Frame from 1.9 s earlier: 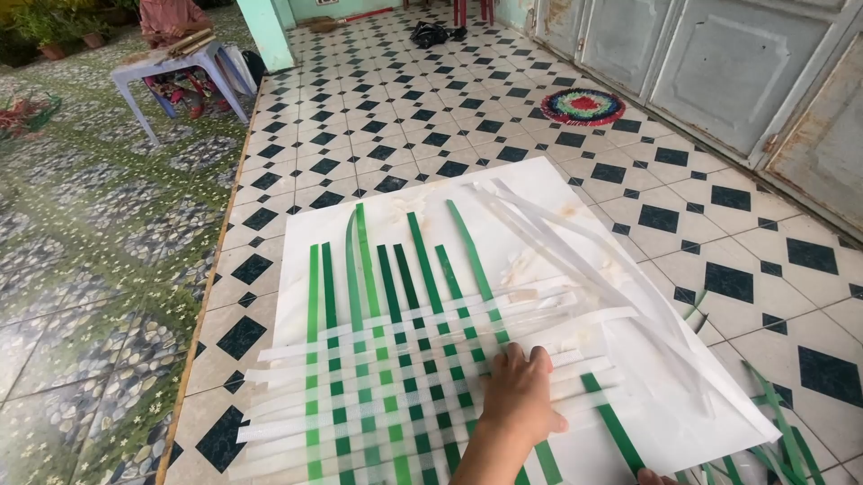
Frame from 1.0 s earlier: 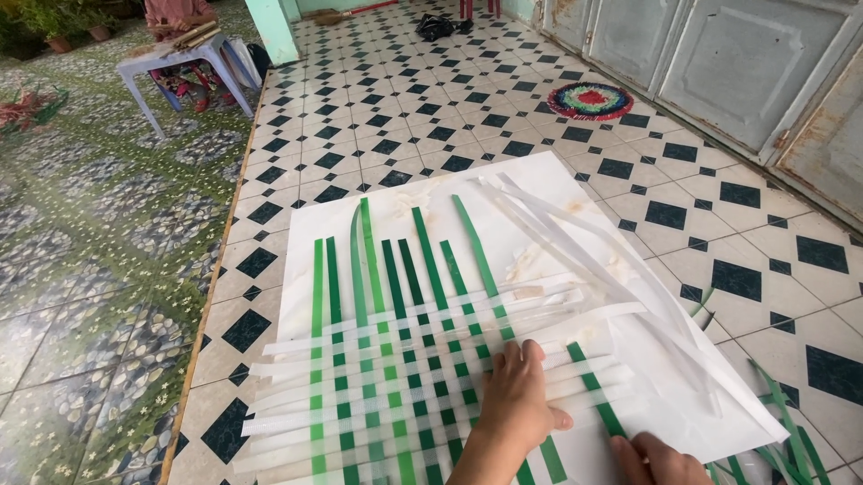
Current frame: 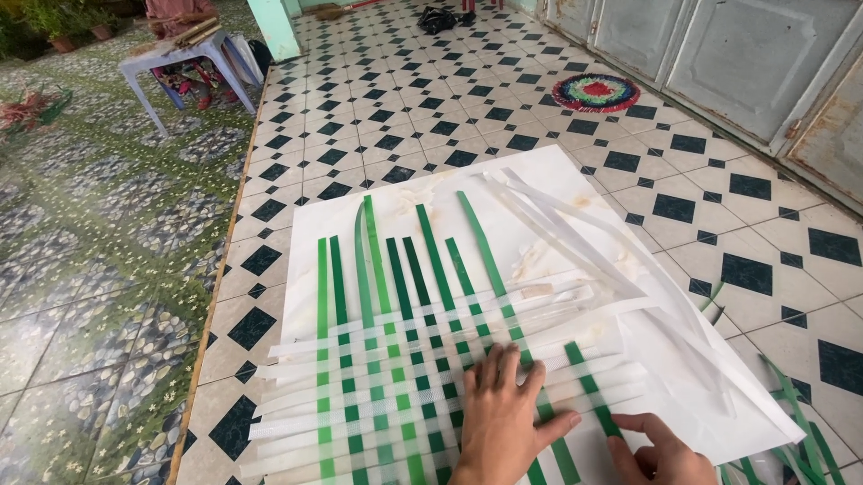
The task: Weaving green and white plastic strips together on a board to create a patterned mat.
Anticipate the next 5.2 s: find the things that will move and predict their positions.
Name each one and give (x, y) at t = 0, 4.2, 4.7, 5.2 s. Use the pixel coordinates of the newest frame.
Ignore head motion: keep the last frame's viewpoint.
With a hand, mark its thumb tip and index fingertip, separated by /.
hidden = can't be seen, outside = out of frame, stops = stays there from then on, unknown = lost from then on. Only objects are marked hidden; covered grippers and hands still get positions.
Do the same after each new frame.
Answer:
left hand: (580, 415)/(535, 369) (548, 374)/(565, 354) (549, 375)/(569, 350) (551, 377)/(570, 346)

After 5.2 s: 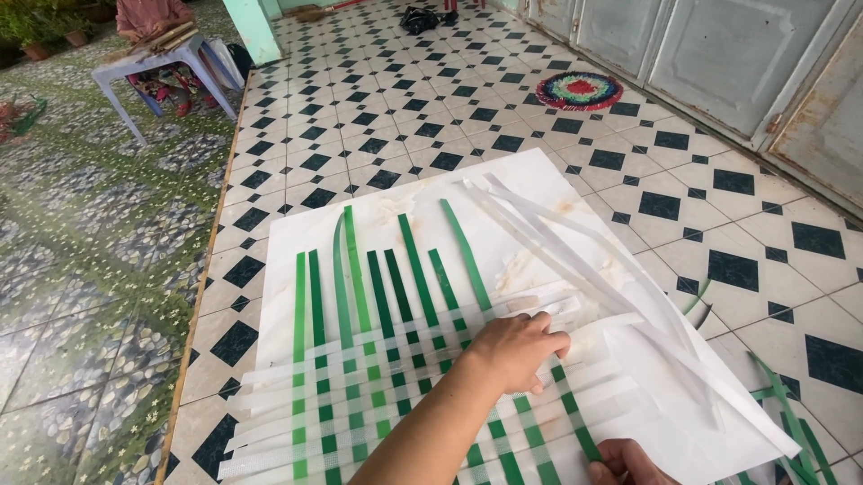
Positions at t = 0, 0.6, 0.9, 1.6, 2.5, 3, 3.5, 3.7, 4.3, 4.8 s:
left hand: (537, 390)/(555, 357) (537, 392)/(548, 351) (535, 391)/(547, 352) (533, 383)/(559, 353) (536, 390)/(541, 335) (538, 388)/(543, 360) (518, 398)/(548, 357) (560, 397)/(547, 358) (598, 422)/(546, 361) (594, 414)/(546, 356)
right hand: (595, 466)/(599, 459) (597, 462)/(604, 456) (592, 453)/(599, 456) (596, 452)/(607, 445) (580, 445)/(609, 437) (591, 477)/(602, 457) unknown

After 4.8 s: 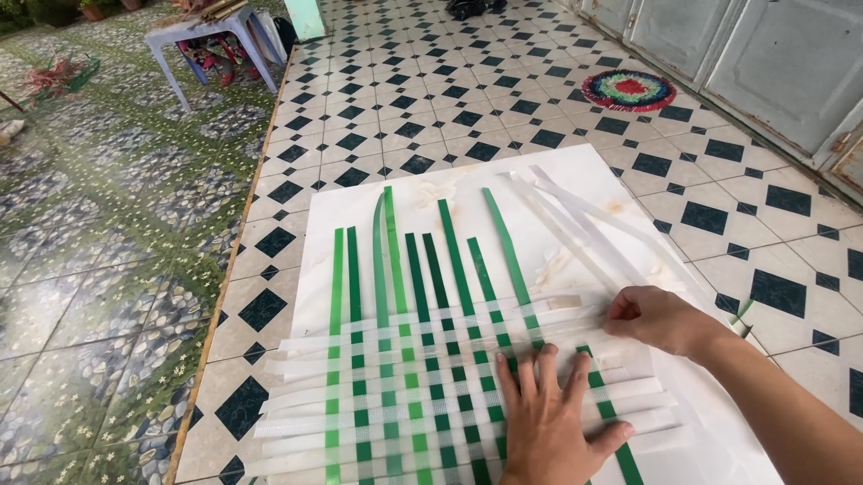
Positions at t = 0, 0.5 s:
left hand: (635, 422)/(585, 357) (650, 455)/(582, 358)

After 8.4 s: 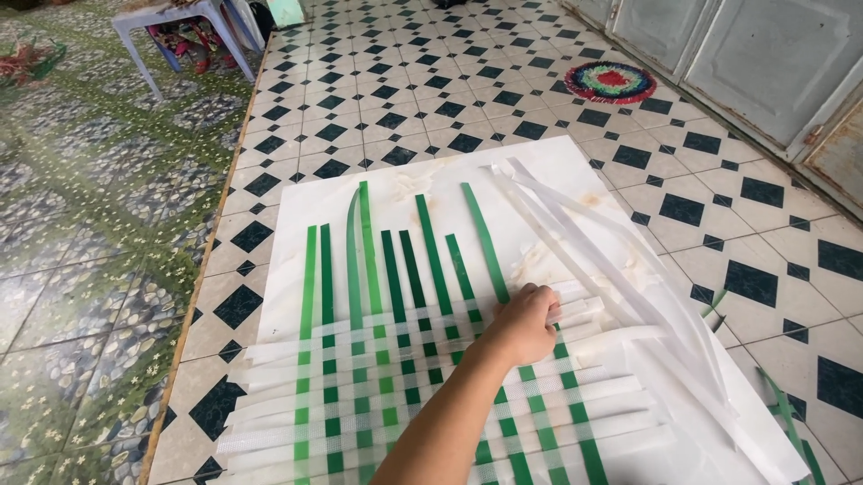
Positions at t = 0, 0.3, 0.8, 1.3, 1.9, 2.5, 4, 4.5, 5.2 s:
left hand: (547, 330)/(552, 319) (545, 331)/(551, 319) (545, 337)/(548, 321) (543, 338)/(547, 322) (545, 343)/(546, 322) (555, 338)/(549, 321) (546, 321)/(547, 314) (544, 328)/(552, 319) (550, 338)/(557, 298)
right hand: (624, 450)/(644, 476) (602, 354)/(591, 356) (563, 332)/(565, 350) (569, 345)/(553, 349) (560, 336)/(563, 350) (565, 331)/(564, 347) (569, 325)/(563, 336) stops

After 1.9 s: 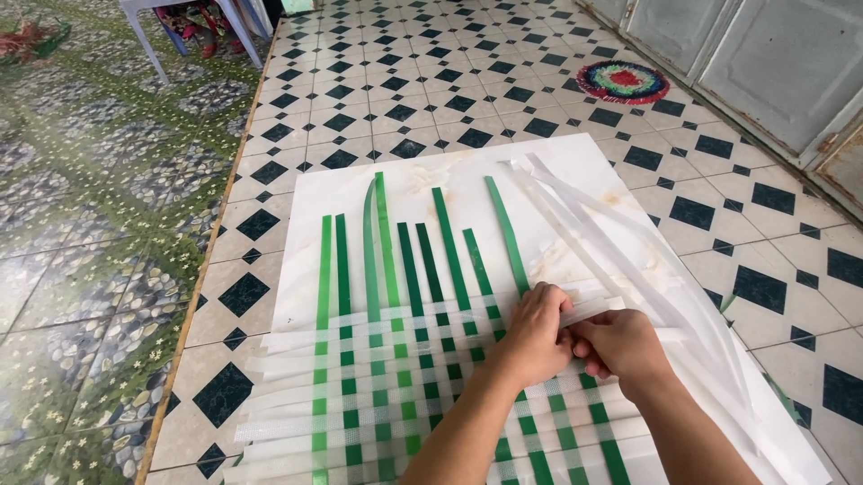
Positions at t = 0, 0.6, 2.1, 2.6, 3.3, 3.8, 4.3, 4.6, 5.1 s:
dark green plastic strip: (592, 393) (594, 392) (597, 388) (599, 387) (599, 386) (603, 380) stops
left hand: (562, 338)/(564, 317) (572, 333)/(566, 316) (566, 315)/(566, 308) (563, 323)/(571, 314) (568, 333)/(578, 293) (553, 350)/(562, 300) (540, 330)/(558, 320) (592, 340)/(570, 321) (642, 413)/(581, 327)
right hand: (578, 331)/(581, 345) (580, 327)/(578, 343) (587, 321)/(580, 332) (587, 319)/(581, 332) (582, 322)/(579, 329) (586, 310)/(587, 327) (593, 318)/(588, 321) (636, 287)/(635, 291) (613, 298)/(621, 299)

